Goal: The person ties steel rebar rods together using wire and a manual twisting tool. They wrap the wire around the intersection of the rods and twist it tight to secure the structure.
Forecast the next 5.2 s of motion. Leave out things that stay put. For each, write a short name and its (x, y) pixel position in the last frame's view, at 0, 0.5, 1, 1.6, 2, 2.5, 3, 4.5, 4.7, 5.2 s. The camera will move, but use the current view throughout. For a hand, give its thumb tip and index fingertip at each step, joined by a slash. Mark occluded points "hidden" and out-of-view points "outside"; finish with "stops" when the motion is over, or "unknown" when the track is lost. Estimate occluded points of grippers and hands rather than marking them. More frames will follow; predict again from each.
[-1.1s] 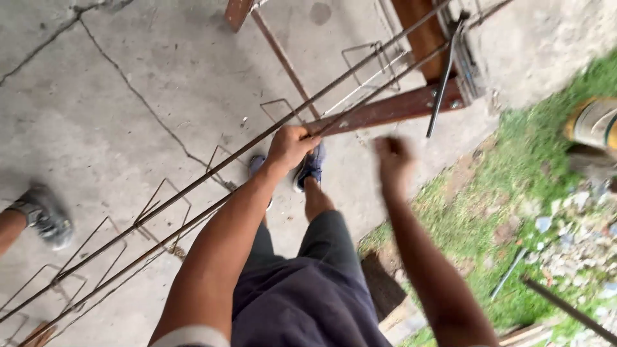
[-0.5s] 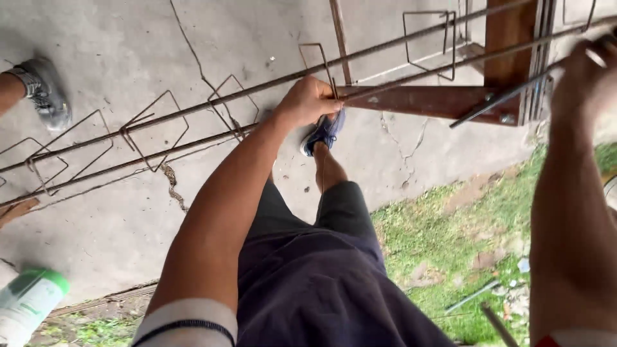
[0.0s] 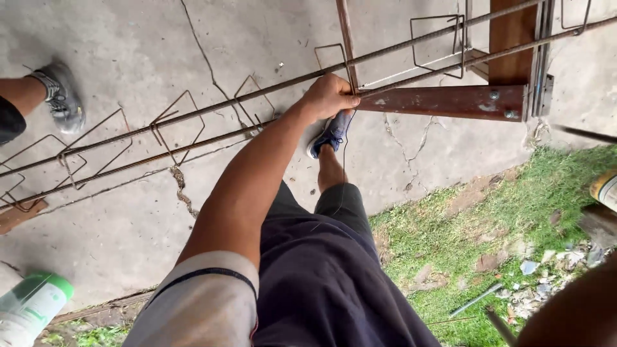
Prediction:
long black tying pincers: (593, 135) (384, 206) (364, 190) (365, 178) (361, 179) (369, 165) (361, 190) (361, 181) (382, 167) (368, 181)
thin tie wire: (345, 159) (339, 176) (336, 175) (337, 165) (336, 168) (329, 171) hidden (391, 158) (376, 169) (357, 163)
left hand: (358, 101)/(351, 105) (352, 108)/(348, 111) (352, 106)/(348, 107) (354, 105)/(350, 108) (353, 105)/(351, 107) (353, 104)/(350, 105) (352, 103)/(349, 105) (352, 86)/(347, 102) stops
right hand: (554, 118)/(546, 119) (374, 206)/(366, 199) (359, 190)/(352, 184) (358, 180)/(353, 180) (353, 178)/(346, 179) (361, 172)/(368, 180) (372, 225)/(356, 196) (367, 224)/(358, 227) (392, 198)/(396, 200) (386, 238)/(360, 206)

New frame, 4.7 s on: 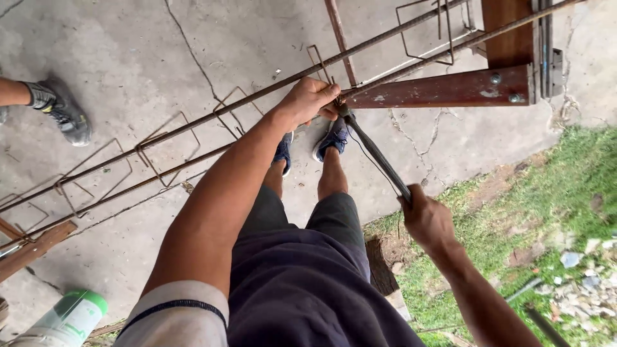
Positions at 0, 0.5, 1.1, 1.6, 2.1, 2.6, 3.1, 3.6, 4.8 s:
long black tying pincers: (383, 166) (364, 183) (375, 166) (354, 206) (366, 180) (388, 162) (367, 191) (384, 183) outside
thin tie wire: (378, 169) (352, 165) hidden hidden (423, 174) (357, 171) (355, 190) hidden outside
left hand: (341, 85)/(338, 100) (343, 87)/(342, 104) (343, 86)/(340, 102) (339, 90)/(341, 104) (342, 82)/(338, 97) (329, 129)/(323, 113) (352, 118)/(364, 123) (370, 129)/(372, 134) outside
right hand: (397, 198)/(401, 200) (388, 242)/(360, 210) (388, 204)/(391, 209) (377, 255)/(364, 239) (385, 238)/(376, 243) (414, 208)/(419, 198) (362, 249)/(371, 220) (410, 233)/(411, 206) outside/(602, 276)

